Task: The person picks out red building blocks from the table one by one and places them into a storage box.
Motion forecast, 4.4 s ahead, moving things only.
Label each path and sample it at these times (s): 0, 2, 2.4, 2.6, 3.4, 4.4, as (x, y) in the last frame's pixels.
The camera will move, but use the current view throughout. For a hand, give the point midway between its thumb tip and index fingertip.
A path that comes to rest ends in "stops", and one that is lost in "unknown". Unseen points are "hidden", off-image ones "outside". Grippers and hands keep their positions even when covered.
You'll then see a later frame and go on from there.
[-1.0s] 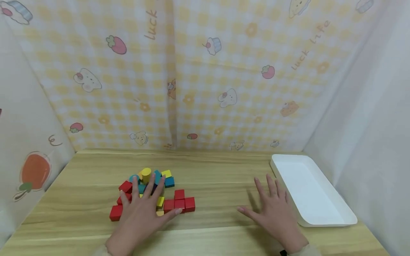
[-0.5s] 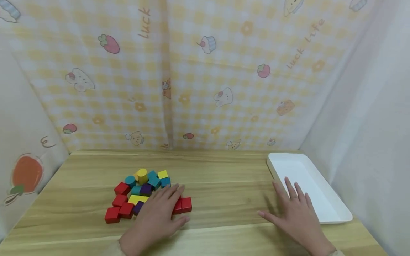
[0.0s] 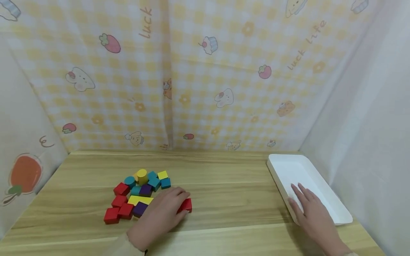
white rectangular tray: (307, 188) (306, 189) (306, 189) (306, 189) (301, 192) (279, 202)
right hand: (289, 194) (337, 204) (335, 201) (335, 201) (333, 202) (309, 212)

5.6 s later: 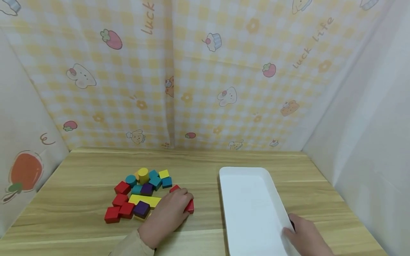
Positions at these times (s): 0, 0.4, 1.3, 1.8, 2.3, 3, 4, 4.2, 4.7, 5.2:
red cube block: (190, 206) (191, 207) (206, 201) (229, 197) (237, 196) stops
left hand: (188, 210) (190, 212) (205, 204) (228, 203) (233, 201) (235, 200) (232, 200) (233, 199) (227, 193) (199, 188)

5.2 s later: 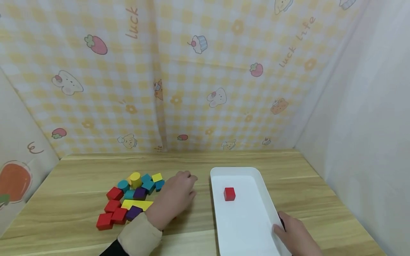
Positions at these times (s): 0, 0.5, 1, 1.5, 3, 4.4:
red cube block: (169, 195) (169, 195) (175, 194) (181, 189) (241, 191) hidden
left hand: (192, 189) (170, 195) (171, 197) (179, 191) (238, 195) (240, 194)

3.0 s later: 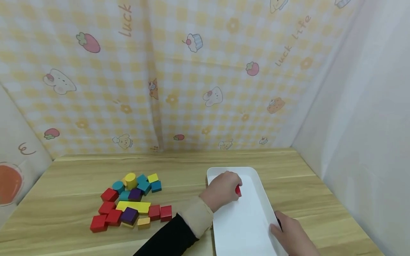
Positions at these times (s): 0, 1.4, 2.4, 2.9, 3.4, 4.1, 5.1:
left hand: (235, 195) (237, 194) (233, 197) (227, 194) (193, 206) (166, 221) (168, 217)

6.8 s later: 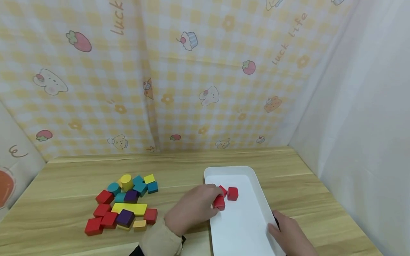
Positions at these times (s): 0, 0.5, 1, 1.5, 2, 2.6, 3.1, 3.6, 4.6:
white rectangular tray: (240, 210) (239, 210) (239, 210) (237, 208) (235, 203) (233, 199) (231, 194) stops
red cube block: (219, 203) (224, 208) (224, 209) (223, 204) (221, 198) (220, 193) (217, 188) stops
left hand: (218, 209) (221, 214) (221, 213) (220, 208) (217, 200) (218, 194) (211, 196) (160, 214) (152, 221)
right hand: (267, 223) (267, 222) (267, 222) (263, 217) (261, 213) (258, 207) (256, 201) stops

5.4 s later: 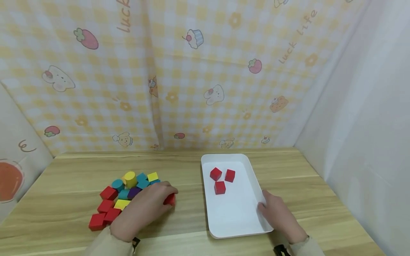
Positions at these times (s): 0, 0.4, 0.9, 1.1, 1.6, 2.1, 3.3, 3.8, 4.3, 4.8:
red cube block: (170, 199) (189, 192) (218, 186) (227, 186) (235, 184) (236, 187) (235, 187) stops
left hand: (172, 204) (191, 195) (217, 193) (223, 192) (230, 190) (234, 190) (232, 189) (225, 184) (208, 202) (172, 218)

